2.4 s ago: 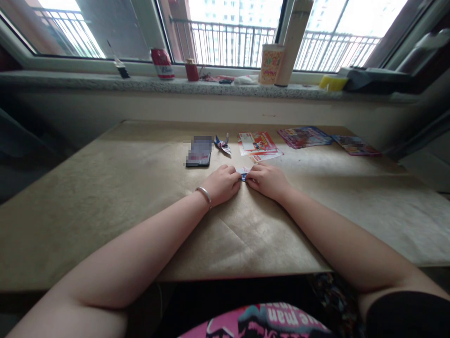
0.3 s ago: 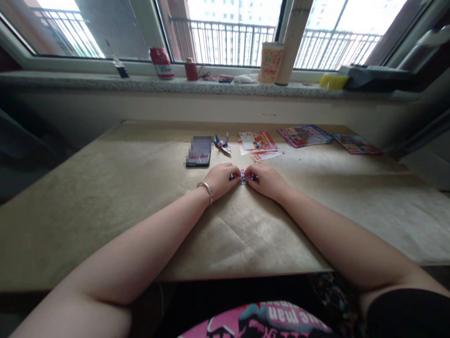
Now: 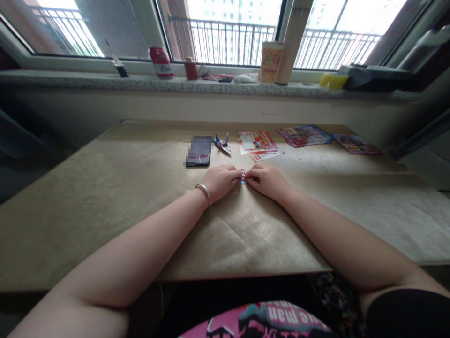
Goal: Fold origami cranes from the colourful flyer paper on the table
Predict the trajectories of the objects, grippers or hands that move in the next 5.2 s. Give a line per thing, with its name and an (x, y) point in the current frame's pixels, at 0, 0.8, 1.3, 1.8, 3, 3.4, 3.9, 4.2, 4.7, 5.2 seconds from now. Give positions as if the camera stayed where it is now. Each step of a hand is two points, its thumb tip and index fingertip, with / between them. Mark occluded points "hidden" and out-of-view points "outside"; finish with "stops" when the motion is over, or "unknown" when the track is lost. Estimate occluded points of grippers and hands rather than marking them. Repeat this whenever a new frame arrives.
left hand: (238, 179)/(240, 180) (236, 180)/(240, 183) (237, 181)/(239, 184) (236, 183)/(236, 186) (230, 182)/(230, 186) (233, 181)/(231, 179) (237, 183)/(238, 175) (239, 187)/(241, 176) (242, 194)/(241, 173) (240, 187)/(243, 176)
right hand: (248, 179)/(245, 180) (248, 178)/(246, 179) (249, 180)/(243, 182) (252, 181)/(245, 183) (257, 180)/(251, 183) (258, 176)/(251, 174) (253, 181)/(244, 181) (254, 178)/(245, 177) (249, 182)/(244, 182) (248, 185)/(244, 183)

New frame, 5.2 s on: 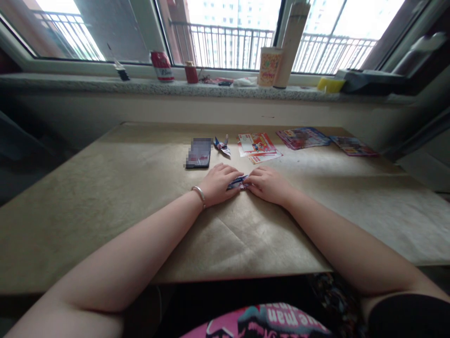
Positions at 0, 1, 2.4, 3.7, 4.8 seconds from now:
left hand: (240, 188)/(242, 178) (238, 186)/(237, 187) (240, 185)/(241, 188) stops

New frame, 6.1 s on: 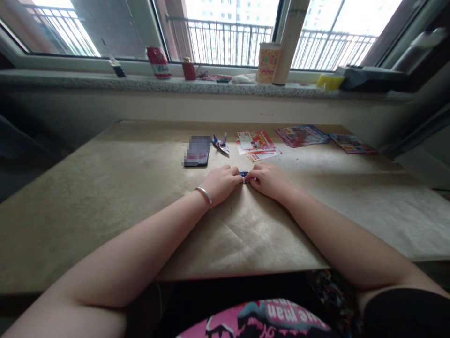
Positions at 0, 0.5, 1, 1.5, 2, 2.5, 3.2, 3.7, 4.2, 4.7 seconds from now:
left hand: (237, 182)/(241, 182) (233, 183)/(238, 183) (231, 182)/(234, 185) (229, 182)/(233, 184) (231, 181)/(233, 183) (238, 185)/(238, 176) (240, 186)/(244, 168) (237, 181)/(245, 170) (238, 182)/(241, 182) (239, 184)/(240, 186)
right hand: (250, 179)/(245, 181) (250, 179)/(245, 181) (255, 181)/(249, 183) (258, 181)/(252, 184) (258, 174)/(252, 174) (249, 185)/(246, 178) (246, 187)/(245, 176) (247, 181)/(247, 181) (246, 183)/(242, 182) (247, 186)/(243, 185)

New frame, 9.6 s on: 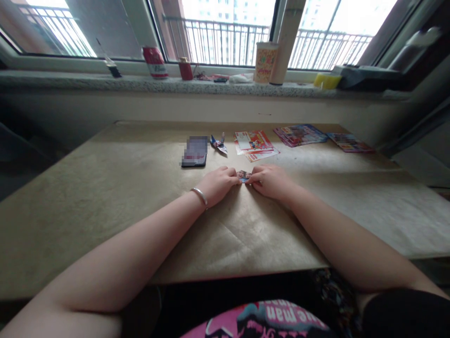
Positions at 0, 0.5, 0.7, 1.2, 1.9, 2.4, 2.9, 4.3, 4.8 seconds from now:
left hand: (235, 183)/(240, 185) (235, 184)/(240, 185) (235, 184)/(240, 186) (234, 185)/(234, 188) (232, 184)/(232, 186) (235, 182)/(233, 180) (238, 186)/(236, 177) (238, 193)/(241, 191) (237, 185)/(238, 186)

